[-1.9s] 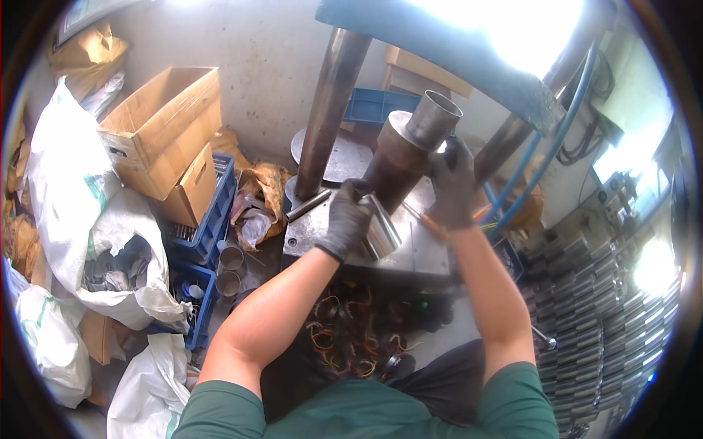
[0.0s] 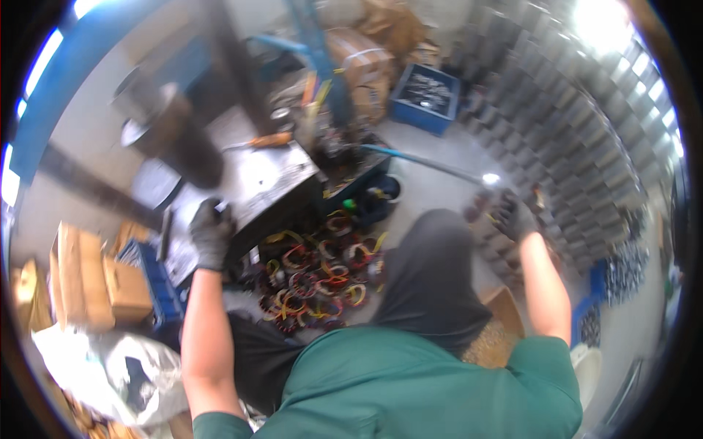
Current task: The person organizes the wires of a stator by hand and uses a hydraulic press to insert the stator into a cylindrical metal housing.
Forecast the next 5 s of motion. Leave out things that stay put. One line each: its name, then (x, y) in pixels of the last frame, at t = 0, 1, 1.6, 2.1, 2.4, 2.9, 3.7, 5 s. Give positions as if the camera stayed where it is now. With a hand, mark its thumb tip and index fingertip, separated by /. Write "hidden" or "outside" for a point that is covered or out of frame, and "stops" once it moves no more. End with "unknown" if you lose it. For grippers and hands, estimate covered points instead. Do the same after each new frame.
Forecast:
stator with red coils and colored wires: hidden hidden hidden (198, 228) (187, 218) (170, 225) stops
stator with red coils and colored wires: hidden hidden hidden (284, 223) (275, 212) (243, 221) stops
left hand: (239, 201)/(229, 195) (241, 198)/(234, 190) (302, 282)/(297, 246) (238, 238)/(221, 226) (210, 220)/(197, 212) (227, 235)/(262, 209) (269, 251)/(212, 203) (258, 216)/(233, 208)
right hand: (524, 200)/(516, 204) (312, 278)/(300, 263) (300, 261)/(306, 233) (283, 208)/(286, 195) (277, 200)/(275, 188) (253, 198)/(244, 190) (246, 218)/(239, 208) (243, 245)/(235, 203)

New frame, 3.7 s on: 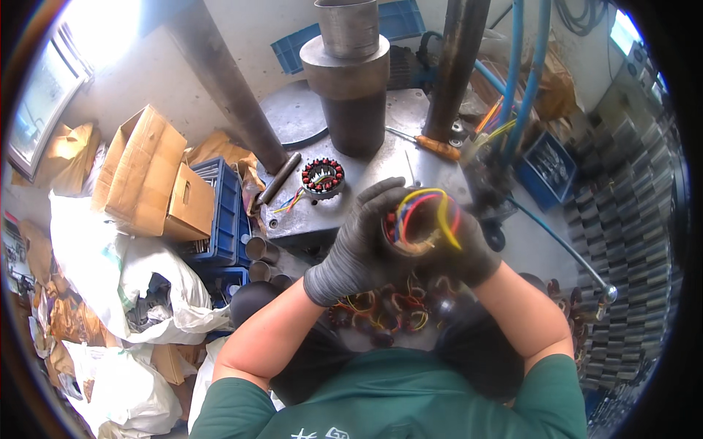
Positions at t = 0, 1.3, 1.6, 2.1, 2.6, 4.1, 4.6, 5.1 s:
stator with red coils and colored wires: (415, 223) (402, 216) (421, 213) (406, 223) (388, 218) (351, 176) (353, 178) (357, 183)
thin metal rod tool: (410, 168) (410, 168) (410, 168) (410, 168) hidden (399, 212) (393, 215) (390, 216)
left hand: (419, 262)/(405, 190) (411, 218)/(387, 196) (424, 249)/(399, 180) (414, 246)/(388, 181) (399, 240)/(370, 174) (305, 169)/(373, 162) (304, 169)/(374, 165) (317, 171)/(372, 171)
right hand: (423, 222)/(406, 203) (400, 245)/(402, 196) (423, 225)/(418, 190) (430, 204)/(426, 180) (427, 218)/(417, 196) (420, 230)/(411, 220) (405, 231)/(399, 221) (404, 231)/(397, 222)

